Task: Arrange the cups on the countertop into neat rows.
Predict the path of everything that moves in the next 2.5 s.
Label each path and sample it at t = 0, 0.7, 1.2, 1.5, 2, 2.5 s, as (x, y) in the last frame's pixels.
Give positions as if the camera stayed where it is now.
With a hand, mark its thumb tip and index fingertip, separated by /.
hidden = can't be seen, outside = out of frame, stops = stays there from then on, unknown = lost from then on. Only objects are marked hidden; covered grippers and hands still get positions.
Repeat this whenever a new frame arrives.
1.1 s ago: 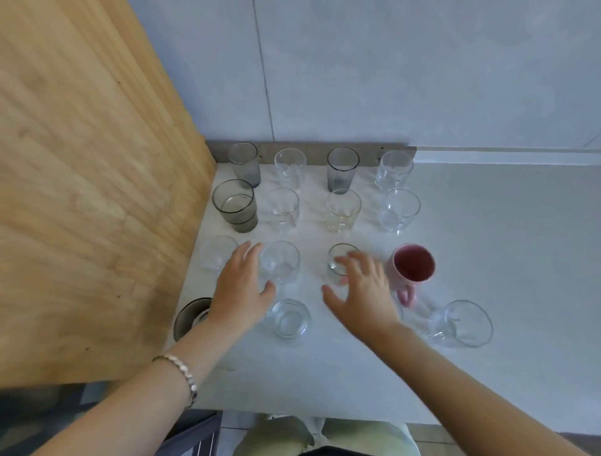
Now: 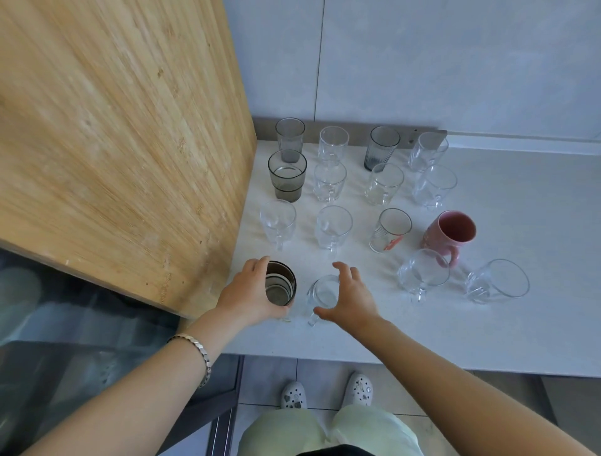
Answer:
smoky glass mug with orange sleeve: (278, 285) (263, 290) stops
clear glass cup with handle: (422, 273) (422, 273) (431, 268) (412, 282) (398, 287) (408, 282)
clear faceted glass cup: (496, 281) (496, 281) (490, 281) (470, 297) (451, 291) (455, 292)
left hand: (297, 306)/(271, 259) (367, 283)/(354, 237) (445, 287)/(424, 247) (425, 299)/(405, 261) (411, 304)/(389, 260) (427, 297)/(400, 251)
right hand: (314, 308)/(332, 262) (390, 281)/(388, 253) (487, 296)/(491, 256) (482, 321)/(454, 276) (451, 312)/(453, 268) (450, 307)/(462, 263)

